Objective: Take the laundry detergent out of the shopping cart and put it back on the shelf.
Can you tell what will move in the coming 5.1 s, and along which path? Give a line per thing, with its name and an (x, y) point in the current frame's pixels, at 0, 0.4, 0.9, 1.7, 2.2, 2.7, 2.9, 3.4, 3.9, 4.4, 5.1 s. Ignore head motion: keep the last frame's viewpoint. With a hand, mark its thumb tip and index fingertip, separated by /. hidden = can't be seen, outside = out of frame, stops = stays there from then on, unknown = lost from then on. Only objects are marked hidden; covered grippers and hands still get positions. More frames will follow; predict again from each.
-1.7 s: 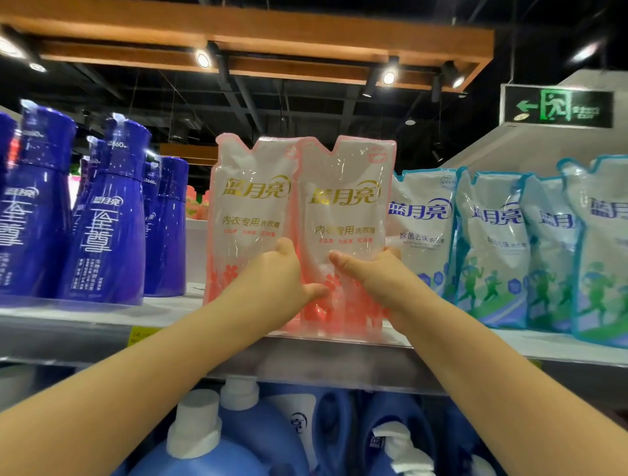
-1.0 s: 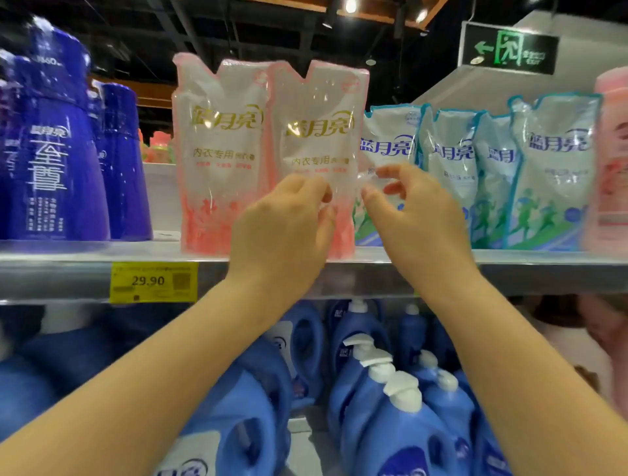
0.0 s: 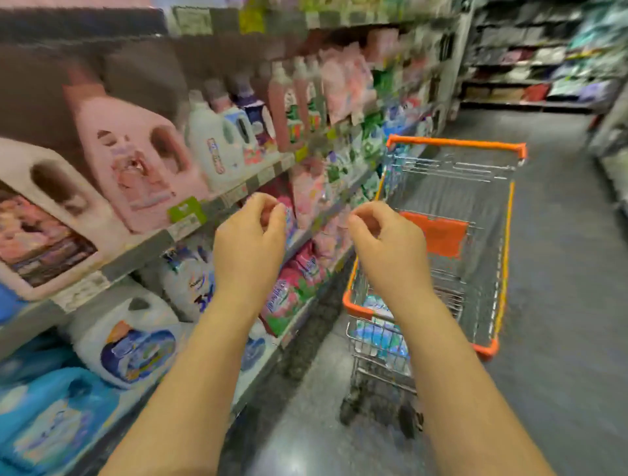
blue and white detergent pouch: (392, 334) (392, 334) (425, 323) (431, 328) (425, 222) (300, 115) (133, 81) outside hidden outside outside
left hand: (278, 201)/(282, 209) (401, 239)/(397, 236) (415, 301)/(403, 295) (436, 304)/(431, 315) (422, 207)/(417, 205) (293, 89)/(281, 81) (112, 10)/(92, 3) unknown
right hand: (349, 217)/(342, 220) (434, 260)/(440, 260) (434, 314)/(442, 320) (432, 295)/(443, 314) (420, 211)/(438, 213) (292, 96)/(309, 81) (99, 37)/(147, 28) unknown

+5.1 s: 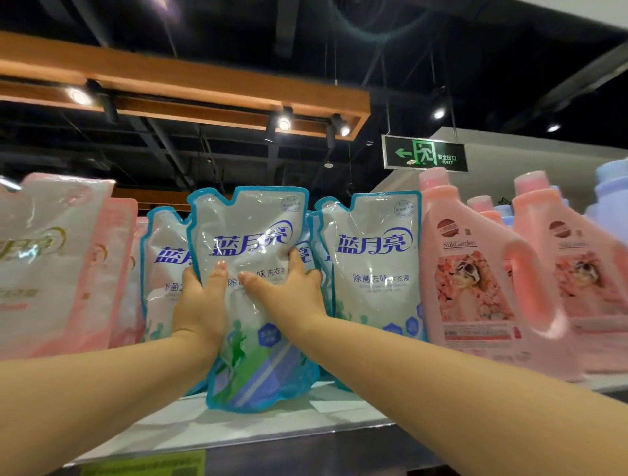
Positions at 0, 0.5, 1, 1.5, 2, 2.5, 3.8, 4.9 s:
blue and white detergent pouch: (255, 299) (271, 298) (281, 294) (282, 290) (286, 288) (290, 283) stops
left hand: (217, 258)/(213, 257) (237, 256)/(234, 257) (257, 254)/(248, 263) (300, 340)/(232, 280) (300, 329)/(222, 267) outside/(608, 353) unknown
right hand: (237, 269)/(290, 242) (259, 269)/(314, 258) (285, 319)/(310, 281) (361, 344)/(378, 261) (368, 354)/(390, 268) outside/(574, 329) unknown

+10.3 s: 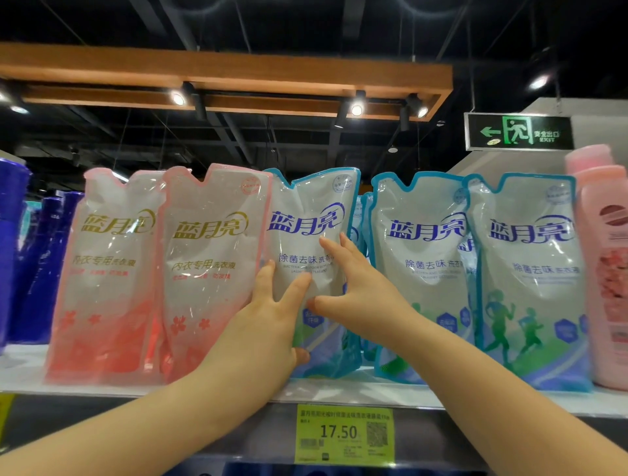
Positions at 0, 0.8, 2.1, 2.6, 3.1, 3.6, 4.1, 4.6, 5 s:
right hand: (308, 299)/(316, 228) (333, 347)/(327, 267) unknown

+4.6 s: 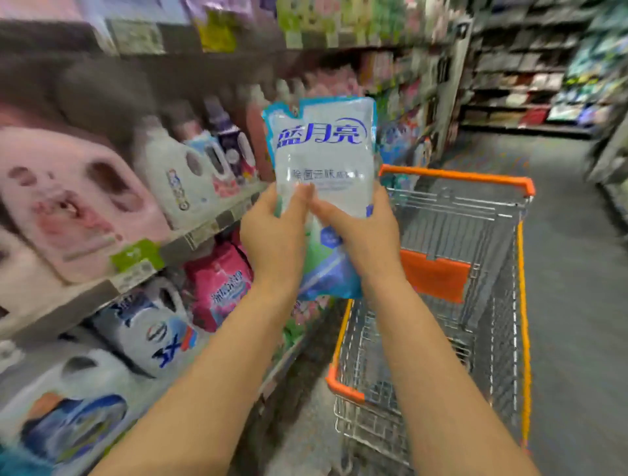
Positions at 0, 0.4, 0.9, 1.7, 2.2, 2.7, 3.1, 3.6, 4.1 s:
blue and white detergent pouch: (326, 198) outside hidden hidden hidden hidden hidden outside hidden
left hand: (306, 182)/(306, 186) outside unknown
right hand: (308, 196)/(338, 180) outside unknown

